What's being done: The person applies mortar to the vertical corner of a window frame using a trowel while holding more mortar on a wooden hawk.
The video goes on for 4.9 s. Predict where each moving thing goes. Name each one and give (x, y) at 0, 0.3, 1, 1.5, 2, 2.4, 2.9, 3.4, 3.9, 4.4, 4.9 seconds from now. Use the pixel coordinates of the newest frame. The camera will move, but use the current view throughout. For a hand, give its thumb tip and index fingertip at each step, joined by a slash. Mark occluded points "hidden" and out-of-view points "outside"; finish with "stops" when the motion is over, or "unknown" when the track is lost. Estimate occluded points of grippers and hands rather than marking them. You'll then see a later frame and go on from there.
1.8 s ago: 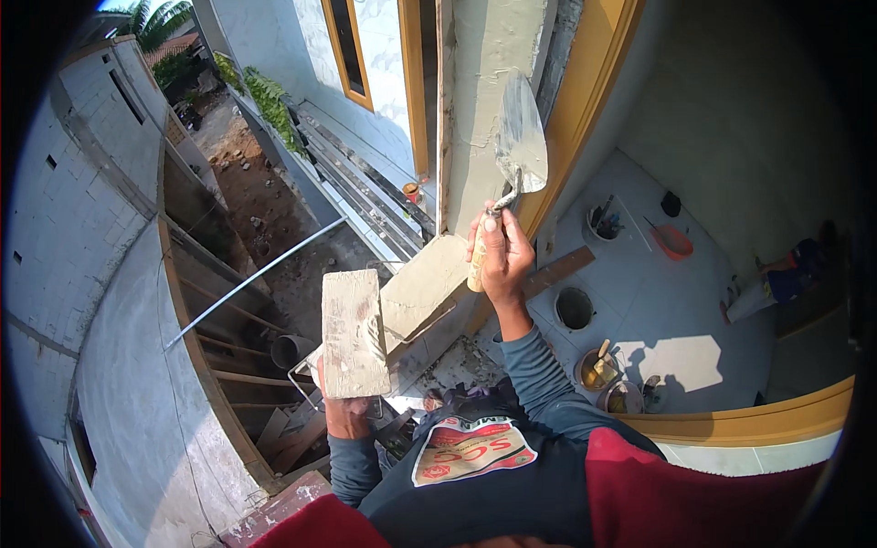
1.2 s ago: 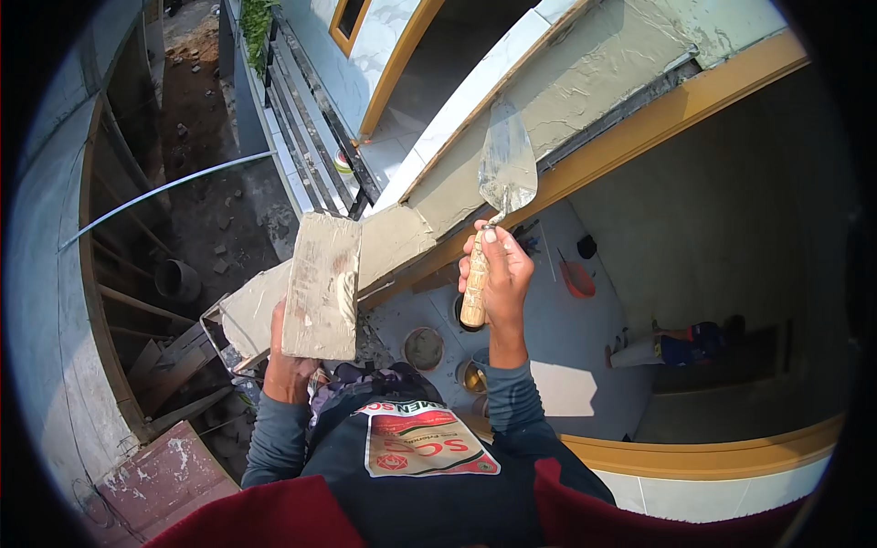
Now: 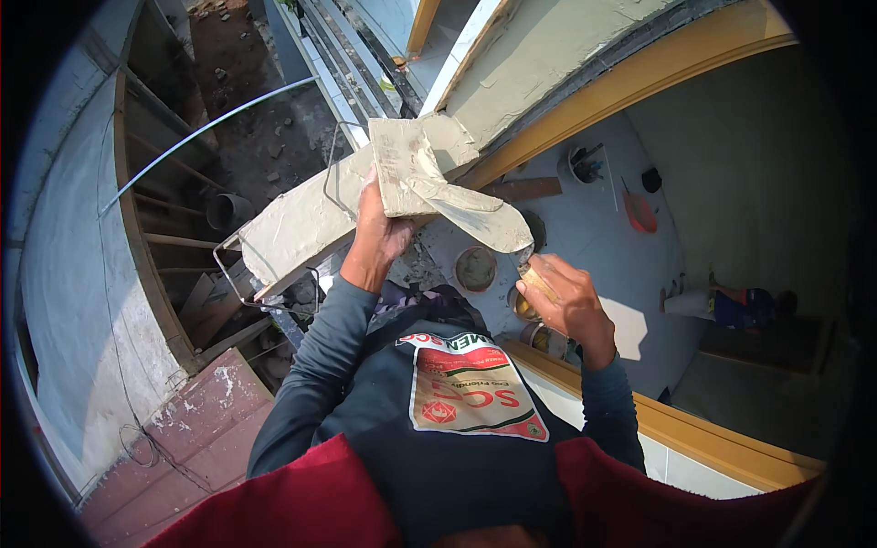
pointed metal trowel with wooden handle: (504, 229) (502, 168) (499, 158) (585, 118) (622, 192) (632, 205) (630, 205) (655, 216) (532, 184) (469, 165) (460, 171)
rectangular wooden mortar hawk: (407, 167) (407, 196) (377, 202) (402, 190) (477, 150) (479, 139) (489, 126) (583, 52) (392, 107) (337, 173) (314, 190)
left hand: (388, 165)/(409, 153) (374, 186)/(401, 173) (347, 196)/(367, 177) (382, 179)/(394, 164) (474, 153)/(459, 139) (478, 143)/(461, 127) (491, 131)/(472, 114) (580, 53)/(552, 27) (368, 101)/(382, 67) (317, 189)/(327, 147) (291, 207)/(302, 168)
right hand: (522, 285)/(528, 261) (493, 218)/(495, 213) (488, 204)/(496, 203) (553, 188)/(558, 170) (595, 257)/(599, 231) (605, 266)/(609, 242) (602, 268)/(607, 243) (618, 278)/(624, 252) (520, 251)/(532, 226) (471, 215)/(468, 220) (481, 193)/(470, 207)

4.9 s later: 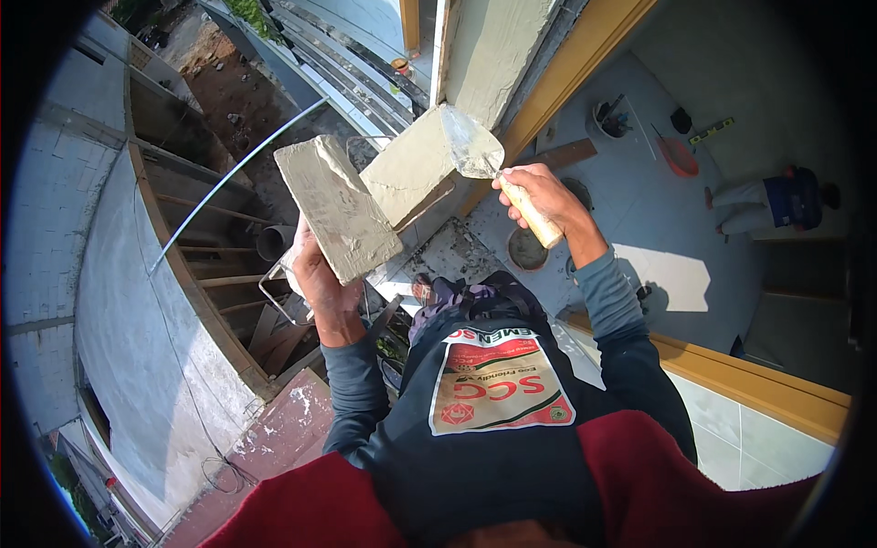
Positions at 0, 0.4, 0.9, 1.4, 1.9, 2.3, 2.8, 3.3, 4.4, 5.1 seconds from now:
pointed metal trowel with wooden handle: (478, 155) (440, 191) (455, 173) (484, 154) (459, 174) (465, 152) (445, 146) (458, 166) (489, 155) (477, 158)
rectangular wooden mortar hawk: (337, 208) (329, 214) (314, 225) (314, 226) (318, 221) (320, 224) stops
left hand: (319, 229)/(321, 190) (317, 239)/(310, 195) (301, 249)/(296, 210) (294, 250)/(294, 215) (295, 246)/(298, 211) (307, 247)/(303, 207) (304, 251)/(299, 212) stops
right hand: (505, 171)/(498, 188) (489, 193)/(478, 215) (492, 185)/(485, 206) (518, 171)/(512, 190) (502, 181)/(497, 202) (498, 153)/(496, 177) (490, 145)/(478, 171) (504, 172)/(498, 195) (527, 165)/(518, 186) (511, 171)/(505, 192)

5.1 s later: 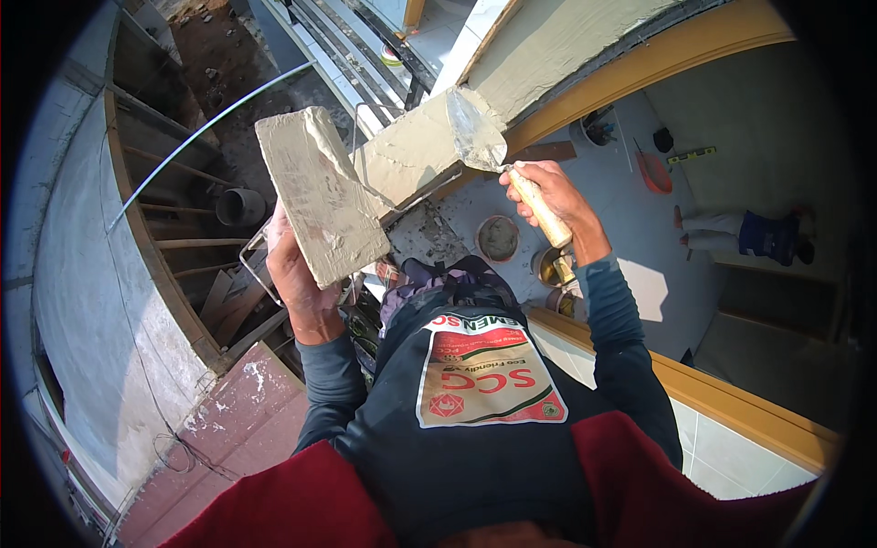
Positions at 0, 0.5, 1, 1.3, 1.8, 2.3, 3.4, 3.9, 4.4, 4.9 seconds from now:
pointed metal trowel with wooden handle: (482, 147) (451, 169) (503, 186) (487, 158) (458, 170) (489, 220) (525, 123) (515, 130) (560, 101) (516, 121)
rectangular wooden mortar hawk: (315, 199) (314, 202) (320, 205) (325, 199) (345, 188) (356, 152) (436, 156) (412, 169) stops
right hand: (516, 165)/(504, 185) (490, 185)/(482, 204) (540, 205)/(528, 223) (519, 179)/(506, 199) (526, 190)/(502, 218) (548, 231)/(532, 255) (520, 178)/(530, 167) (512, 179)/(522, 174) (538, 166)/(547, 159) (513, 165)/(526, 168)

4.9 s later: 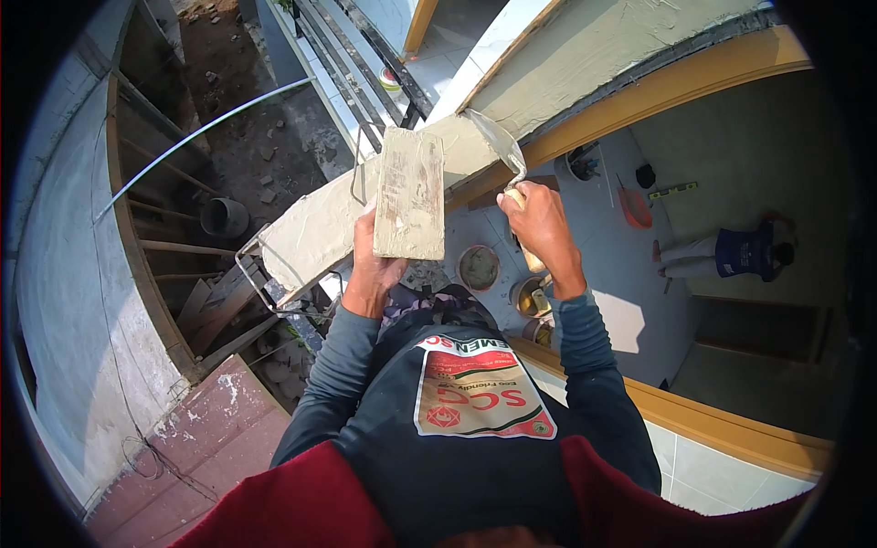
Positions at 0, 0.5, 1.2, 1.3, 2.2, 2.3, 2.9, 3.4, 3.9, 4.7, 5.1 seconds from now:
pointed metal trowel with wooden handle: (510, 153) (543, 141) (657, 162) (661, 170) (664, 188) (668, 191) (694, 209) (709, 220) (643, 180) (642, 185) (706, 169)
rectangular wooden mortar hawk: (410, 193) (411, 191) (497, 148) (498, 146) (506, 127) (515, 122) (610, 57) (752, 42) outside outside (675, 2)
left hand: (383, 201)/(408, 182) (386, 199)/(411, 182) (495, 151)/(478, 132) (498, 150)/(477, 130) (507, 132)/(486, 111) (515, 126)/(492, 106) (610, 61)/(572, 29) unknown
right hand: (504, 195)/(516, 198) (536, 189)/(543, 189) (627, 235)/(632, 209) (632, 239)/(636, 216) (636, 257)/(639, 232) (638, 259)/(642, 233) (657, 272)/(663, 246) (663, 271)/(671, 247) (610, 247)/(616, 223) (611, 251)/(614, 228) (657, 230)/(658, 200)

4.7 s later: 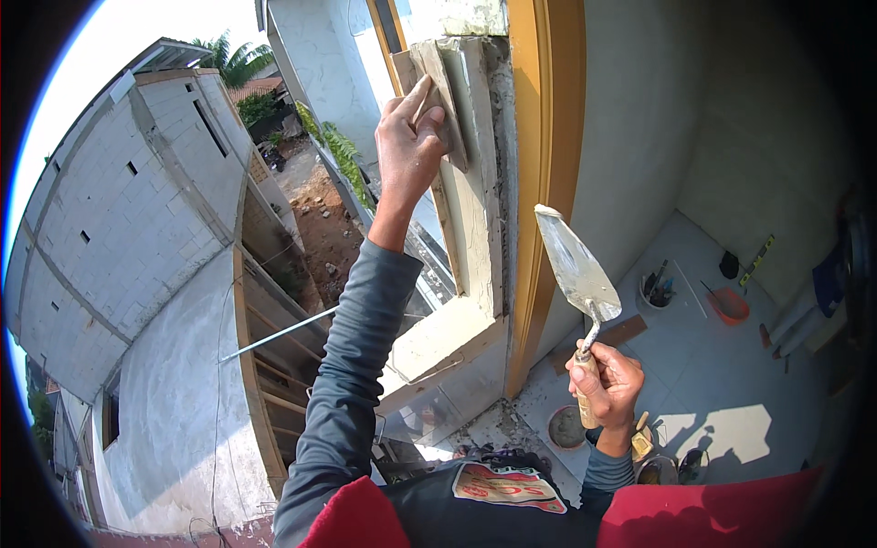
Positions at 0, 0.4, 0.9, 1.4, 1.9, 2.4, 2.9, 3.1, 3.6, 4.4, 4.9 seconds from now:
pointed metal trowel with wooden handle: (592, 292) (605, 239) (459, 116) (496, 207) (479, 120) (477, 131) (508, 140) (477, 146) (536, 173) (474, 198) (478, 195)
rectangular wooden mortar hawk: (434, 105) (439, 152) (364, 242) (367, 257) (378, 255) (370, 258) (372, 257) (374, 259) (393, 250) (388, 243) (357, 268)
left hand: (434, 113)/(427, 80) (437, 165)/(424, 115) (359, 258)/(354, 225) (362, 273)/(357, 241) (371, 274)/(369, 242) (363, 276)/(361, 245) (366, 276)/(363, 245) (368, 277)/(365, 247) (388, 264)/(383, 234) (386, 257)/(375, 227) (353, 284)/(342, 255)
right hand: (576, 368)/(581, 345) (575, 329)/(575, 301) (448, 166)/(447, 176) (469, 258)/(476, 251) (450, 174)/(459, 171) (445, 190)/(454, 184) (462, 207)/(476, 195) (444, 207)/(454, 199) (485, 232)/(496, 221) (446, 256)/(459, 245) (446, 258)/(456, 246)

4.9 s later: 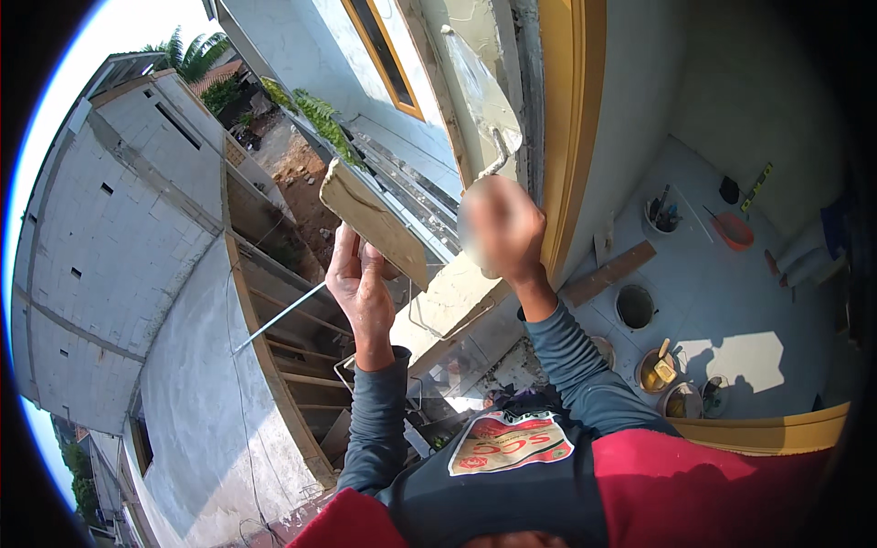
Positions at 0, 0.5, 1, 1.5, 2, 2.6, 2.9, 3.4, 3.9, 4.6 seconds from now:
pointed metal trowel with wooden handle: (499, 126) (580, 128) (566, 260) (545, 271) (561, 197) (561, 226) (547, 257) (588, 124) (540, 250) (572, 62)
rectangular wooden mortar hawk: (374, 223) (399, 196) (452, 230) (484, 288) (449, 307) (444, 309) (448, 310) (451, 312) (445, 315) (454, 311)
left hand: (374, 242)/(354, 212) (396, 218)/(374, 186) (446, 236)/(441, 210) (464, 298)/(473, 275) (433, 311)/(444, 288) (430, 314)/(438, 291) (435, 314)/(444, 293) (436, 316)/(445, 293) (433, 323)/(437, 297) (440, 317)/(450, 292)
right hand: (473, 197)/(481, 183) (529, 201)/(538, 181) (553, 315)/(561, 297) (557, 322)/(565, 303) (566, 262)/(567, 255) (567, 284)/(574, 272) (553, 300)/(564, 291) (585, 220)/(603, 200) (550, 292)/(560, 281) (595, 159)/(605, 145)

